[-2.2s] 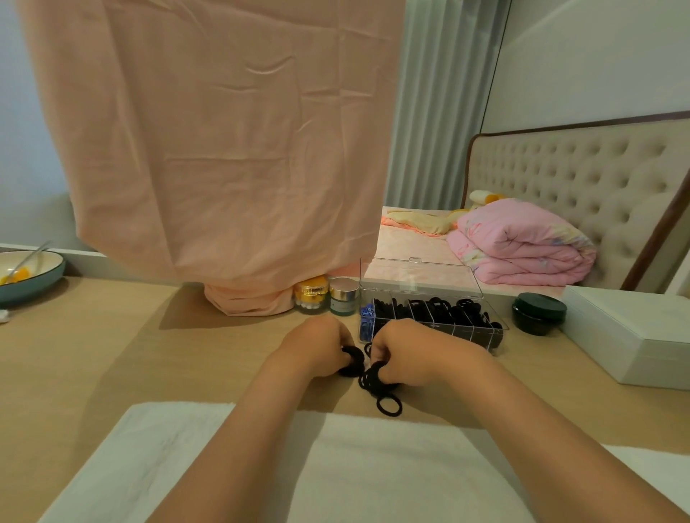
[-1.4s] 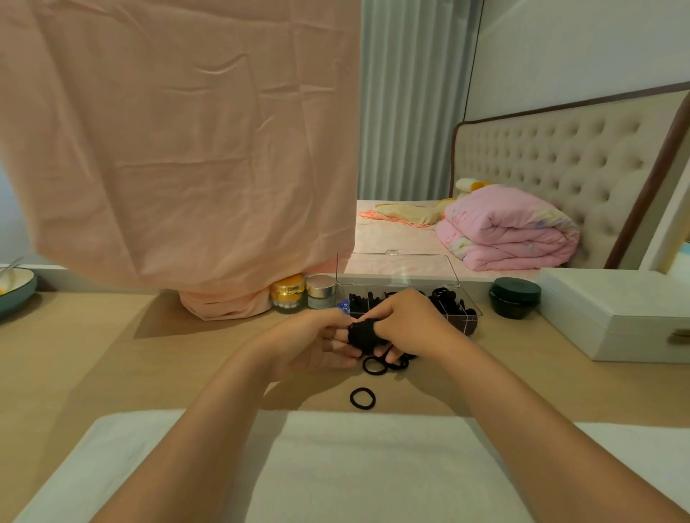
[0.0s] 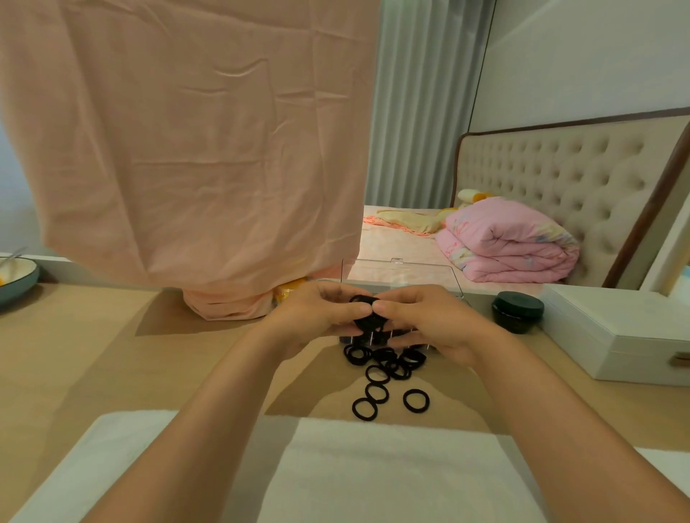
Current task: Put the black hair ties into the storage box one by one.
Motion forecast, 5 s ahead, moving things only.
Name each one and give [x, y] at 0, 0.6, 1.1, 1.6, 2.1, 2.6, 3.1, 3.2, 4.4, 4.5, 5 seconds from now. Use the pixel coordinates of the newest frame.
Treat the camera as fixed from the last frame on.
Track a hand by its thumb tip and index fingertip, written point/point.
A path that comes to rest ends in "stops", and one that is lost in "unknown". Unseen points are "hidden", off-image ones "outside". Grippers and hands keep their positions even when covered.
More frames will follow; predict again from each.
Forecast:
bunch of black hair ties: [369, 314] [360, 294] [361, 307] stops
bunch of black hair ties: [411, 358] [411, 358] [411, 358] [411, 358] [411, 358] [411, 358] [407, 360] [407, 361] [424, 367] [426, 380] [420, 402]
left hand: [367, 312]/[373, 301] [346, 292]/[351, 281] [353, 298]/[362, 290] [334, 297]/[354, 292] [355, 305]/[361, 291] [349, 297]/[358, 283] [361, 357]/[374, 345] [363, 362]/[372, 351] [377, 354]/[387, 355] [375, 360]/[382, 353] [369, 357]/[372, 362]
right hand: [374, 307]/[367, 302] [366, 289]/[363, 286] [366, 298]/[364, 310] [371, 298]/[371, 311] [378, 291]/[359, 294] [398, 280]/[373, 279] [419, 358]/[412, 357] [412, 366]/[407, 360] [423, 361]/[410, 370] [425, 373]/[411, 381] [418, 396]/[412, 392]

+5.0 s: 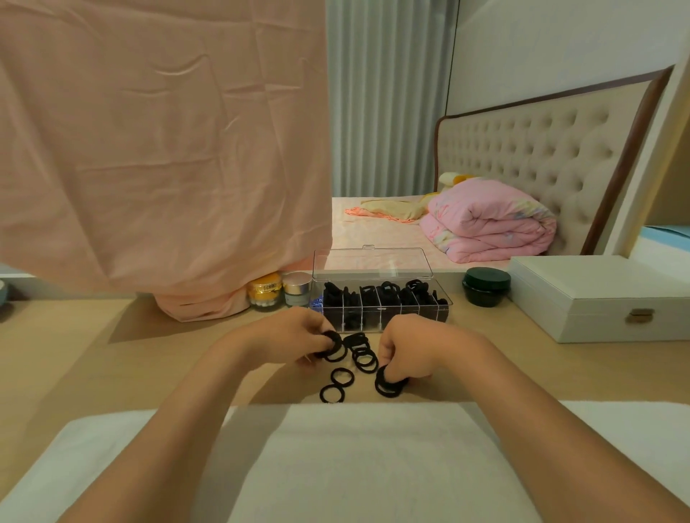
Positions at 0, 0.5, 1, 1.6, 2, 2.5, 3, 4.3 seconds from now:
bunch of black hair ties: [389, 381] [344, 371] [335, 340] [347, 326] [350, 321] [349, 281] [345, 297] [351, 295]
left hand: [335, 342]/[338, 346] [321, 377]/[324, 370] [328, 340]/[326, 337] [350, 329]/[355, 320] [347, 323]/[358, 311] [329, 271]/[334, 262] [339, 287]/[347, 274] [336, 298]/[350, 292]
right hand: [387, 374]/[381, 372] [347, 359]/[330, 361] [346, 331]/[333, 340] [351, 316]/[335, 308] [354, 318]/[345, 308] [356, 280]/[358, 273] [359, 291]/[363, 295] [370, 317]/[355, 322]

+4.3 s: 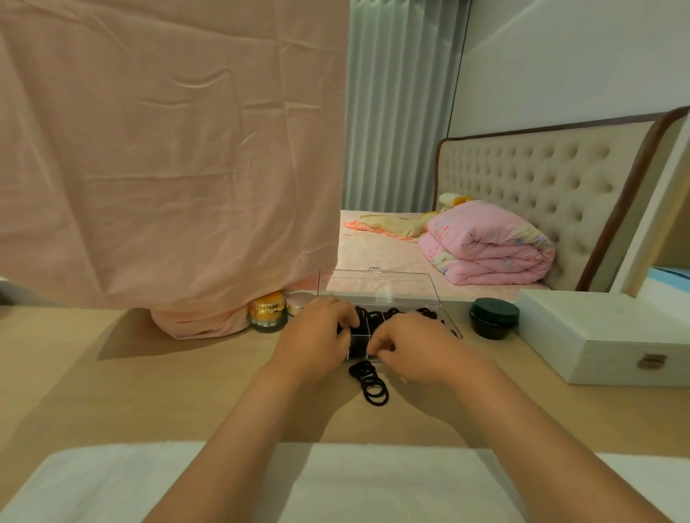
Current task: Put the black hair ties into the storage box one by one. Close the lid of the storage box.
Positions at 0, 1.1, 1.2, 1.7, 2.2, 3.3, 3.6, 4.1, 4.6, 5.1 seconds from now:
small bunch of black hair ties: [370, 383] [383, 391] [386, 390] [371, 357] [378, 321] [370, 321] [370, 322] [376, 323] stops
left hand: [345, 326]/[359, 320] [360, 353]/[359, 357] [359, 360]/[358, 361] [374, 347]/[373, 354] [367, 311]/[368, 304] [371, 329]/[369, 311] [369, 325]/[371, 310] [345, 272]/[341, 257] [342, 262]/[334, 259] [333, 257]/[326, 240]
right hand: [380, 349]/[363, 352] [380, 385]/[376, 384] [382, 383]/[380, 386] [374, 347]/[367, 348] [383, 315]/[386, 309] [376, 316]/[379, 328] [378, 317]/[391, 343] [423, 266]/[412, 272] [434, 286]/[433, 270] [440, 265]/[437, 255]

